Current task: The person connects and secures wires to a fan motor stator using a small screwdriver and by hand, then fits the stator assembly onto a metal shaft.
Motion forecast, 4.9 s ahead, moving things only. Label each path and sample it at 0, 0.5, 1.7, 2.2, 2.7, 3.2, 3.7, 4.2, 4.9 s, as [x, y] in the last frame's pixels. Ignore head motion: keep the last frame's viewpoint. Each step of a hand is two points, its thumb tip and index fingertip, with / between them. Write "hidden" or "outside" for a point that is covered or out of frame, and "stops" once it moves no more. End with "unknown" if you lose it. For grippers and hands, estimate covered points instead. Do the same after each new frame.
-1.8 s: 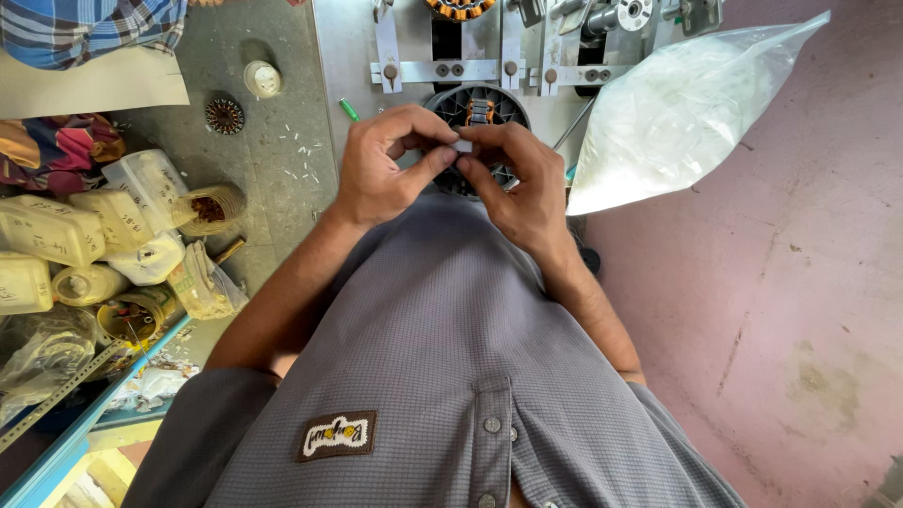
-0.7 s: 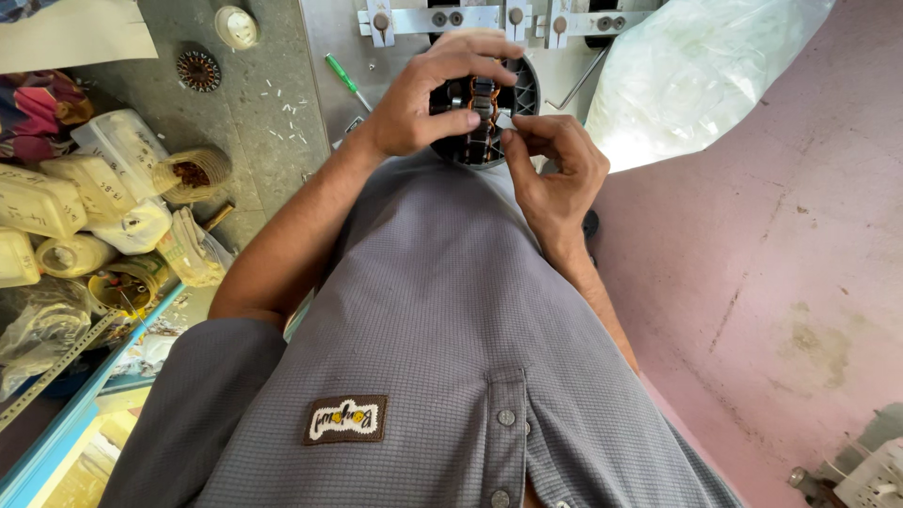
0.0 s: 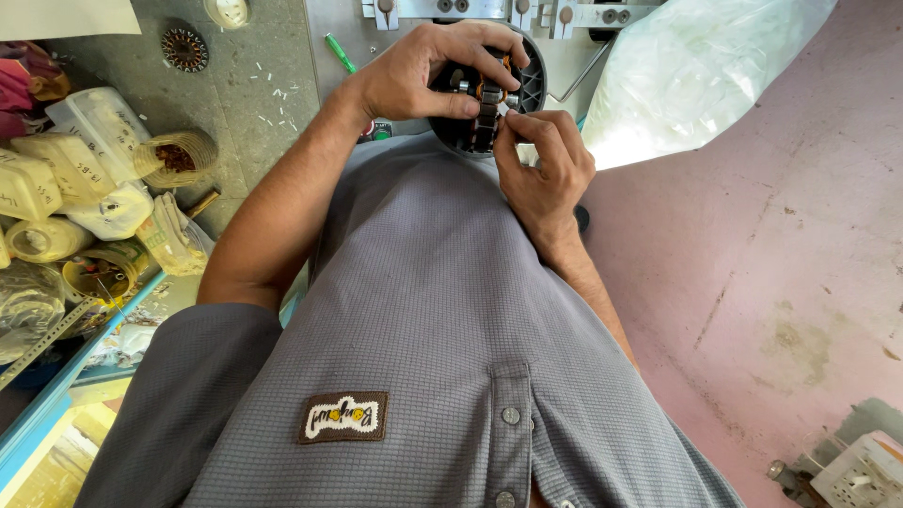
green-handled screwdriver: [347, 62] [347, 62] [347, 62] [336, 64] [519, 107] [594, 100] [564, 123] [525, 144] [538, 113]
left hand: [478, 122]/[507, 89] [482, 116]/[506, 85] [447, 81]/[452, 38] [338, 45]/[322, 62] [528, 112]/[493, 99] [489, 158]/[514, 25] [503, 155]/[519, 48] [477, 111]/[501, 78] [476, 114]/[496, 82]
right hand: [505, 118]/[514, 118] [510, 110]/[511, 102] [494, 101]/[521, 92] [529, 106]/[537, 106] [493, 129]/[533, 46] [564, 97]/[662, 63] [532, 119]/[601, 101] [507, 134]/[542, 167] [515, 106]/[544, 112]

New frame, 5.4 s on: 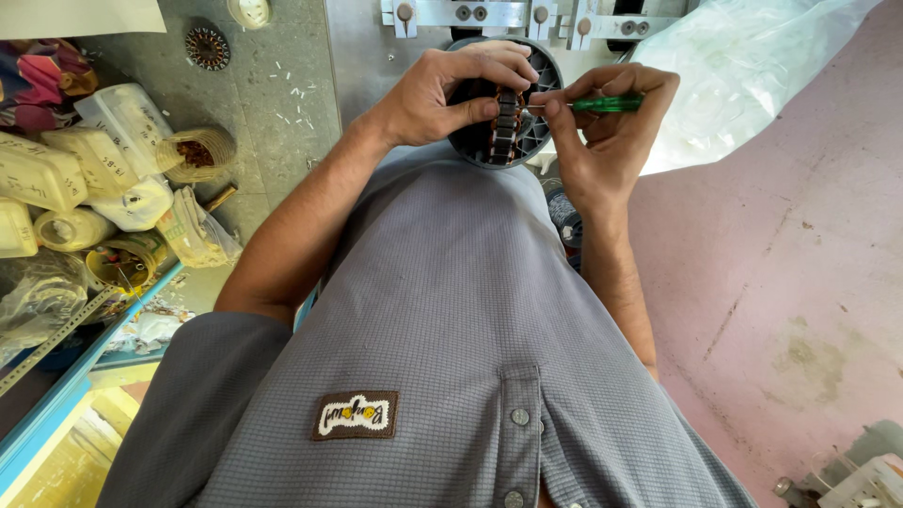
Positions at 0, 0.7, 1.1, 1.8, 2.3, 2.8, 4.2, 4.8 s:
copper-wound stator on shaft: [506, 121] [502, 121] [502, 120] [505, 116] [503, 119] [504, 120] [529, 137] [529, 137]
green-handled screwdriver: [581, 106] [570, 81] [545, 126] hidden hidden hidden [612, 164] [621, 158]
left hand: [500, 118]/[522, 90] [495, 121]/[515, 88] [496, 117]/[512, 88] [500, 110]/[514, 82] [497, 108]/[512, 80] [497, 109]/[512, 79] [554, 132]/[551, 106] [541, 127]/[546, 115]
right hand: [557, 96]/[610, 88] [544, 83]/[595, 56] [528, 113]/[556, 126] [676, 115]/[684, 97] [685, 107]/[680, 99] [678, 111]/[672, 108] [566, 126]/[573, 117] [555, 131]/[566, 123]

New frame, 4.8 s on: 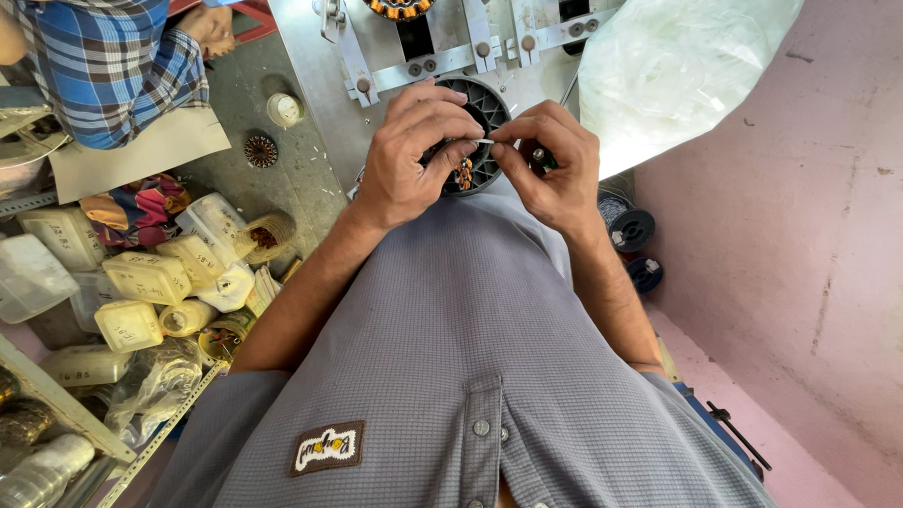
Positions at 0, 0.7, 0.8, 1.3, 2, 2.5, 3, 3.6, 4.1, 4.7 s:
copper-wound stator on shaft: [461, 167] [461, 167] [461, 167] [461, 167] [461, 167] [447, 139] [455, 143] [453, 144] [453, 148] [447, 151]
green-handled screwdriver: [542, 157] [536, 160] [533, 158] [508, 139] [521, 156] [519, 158] [517, 163] [496, 164] [530, 127] [521, 111]
left hand: [477, 147]/[476, 135] [479, 149]/[468, 145] [477, 150]/[469, 146] [464, 136]/[462, 130] [468, 143]/[463, 128] [457, 140]/[456, 107] [453, 149]/[471, 112] [455, 139]/[470, 113] [456, 157]/[467, 115] [452, 164]/[464, 114]
right hand: [493, 147]/[499, 137] [491, 154]/[495, 141] [494, 148]/[493, 142] [493, 136]/[493, 128] [479, 138]/[483, 128] [481, 137]/[485, 126] [481, 143]/[486, 139] [473, 146]/[475, 143] [482, 145]/[483, 129] [474, 145]/[484, 127]

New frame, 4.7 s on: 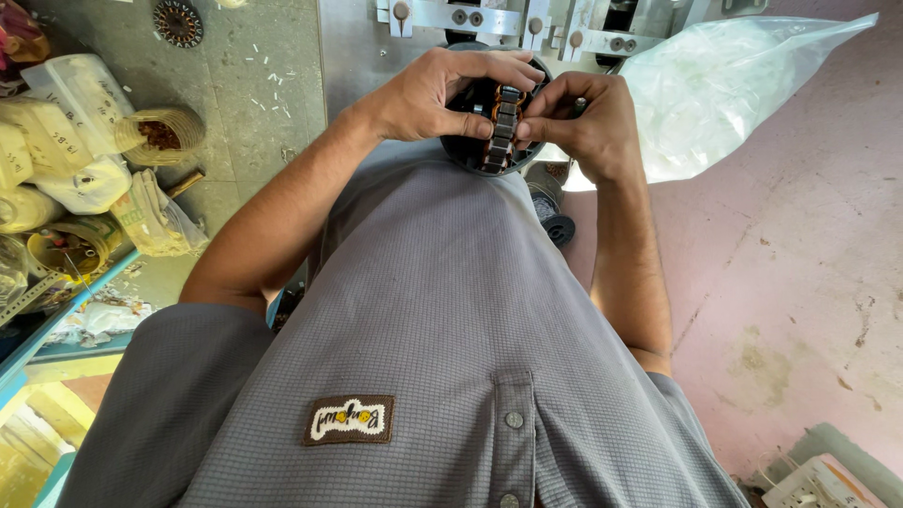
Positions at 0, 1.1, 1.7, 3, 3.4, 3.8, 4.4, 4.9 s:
copper-wound stator on shaft: [502, 127] [510, 115] [511, 114] [508, 120] [515, 106] [513, 115] stops
green-handled screwdriver: [578, 110] [619, 102] [555, 80] [570, 129] [558, 151] [562, 143] [607, 109] [584, 81]
left hand: [495, 141]/[526, 93] [513, 179]/[545, 59] [517, 174]/[537, 55] [518, 161]/[549, 53] [503, 112]/[541, 53] [508, 113]/[535, 88] [507, 113]/[533, 92] [508, 121]/[531, 96]
right hand: [517, 127]/[533, 113] [653, 89]/[664, 79] [535, 90]/[617, 33] [552, 124]/[612, 108] [541, 141]/[580, 152] [543, 138]/[576, 167] [585, 100]/[638, 101] [560, 83]/[604, 68]

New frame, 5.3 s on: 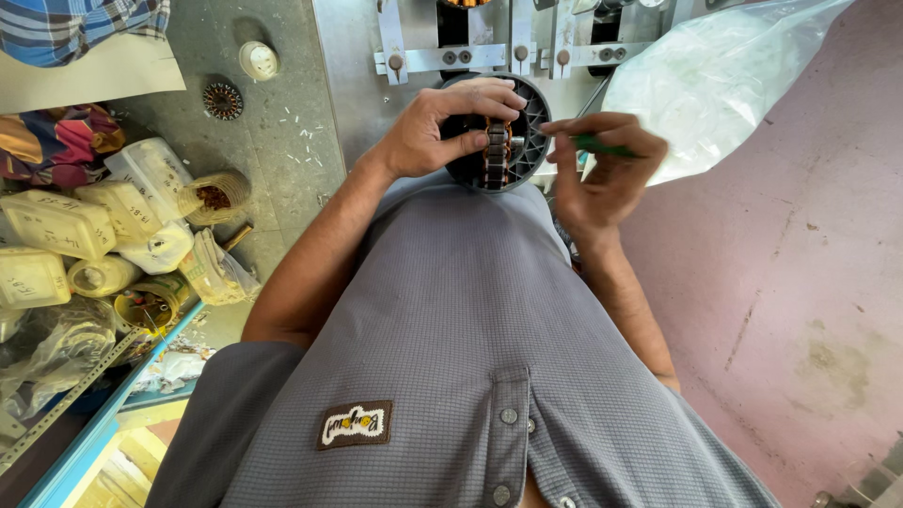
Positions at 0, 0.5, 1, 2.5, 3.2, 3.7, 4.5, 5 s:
green-handled screwdriver: [587, 143] [668, 134] hidden [578, 176] [578, 179] [564, 179] [557, 183] [565, 165]
small white insulation strip: hidden hidden hidden [536, 155] [532, 152] [519, 148] stops
left hand: [492, 144]/[510, 120] [486, 132]/[504, 85] [489, 115]/[503, 74] [522, 152]/[531, 146] [521, 156]/[524, 144] [513, 145]/[515, 135] [498, 159]/[516, 128] [498, 148]/[516, 129]
right hand: [558, 135]/[603, 135] [681, 131]/[666, 124] [660, 118]/[662, 109] [546, 156]/[551, 153] [535, 161]/[546, 151] [528, 150]/[535, 146] [525, 157]/[534, 157] [518, 156]/[521, 151]

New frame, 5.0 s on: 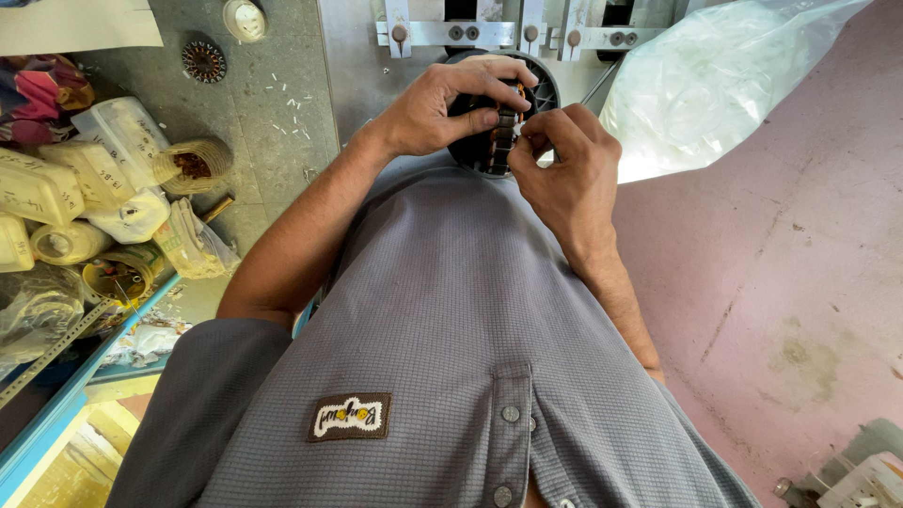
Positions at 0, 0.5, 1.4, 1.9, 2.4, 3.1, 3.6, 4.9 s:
green-handled screwdriver: [569, 147] [579, 129] [571, 116] [557, 133] [554, 143] [570, 129] [578, 128] [539, 180]
left hand: [501, 126]/[522, 107] [491, 136]/[514, 111] [488, 143]/[522, 86] [514, 178]/[529, 56] [515, 176]/[528, 63] [507, 189]/[535, 62] [504, 174]/[531, 68] [495, 135]/[519, 103]
right hand: [522, 136]/[526, 130] [526, 138]/[529, 124] [516, 128]/[540, 109] [519, 120]/[534, 108] [517, 122]/[530, 113] [550, 122]/[570, 87] [595, 118]/[613, 94] [523, 155]/[550, 190]

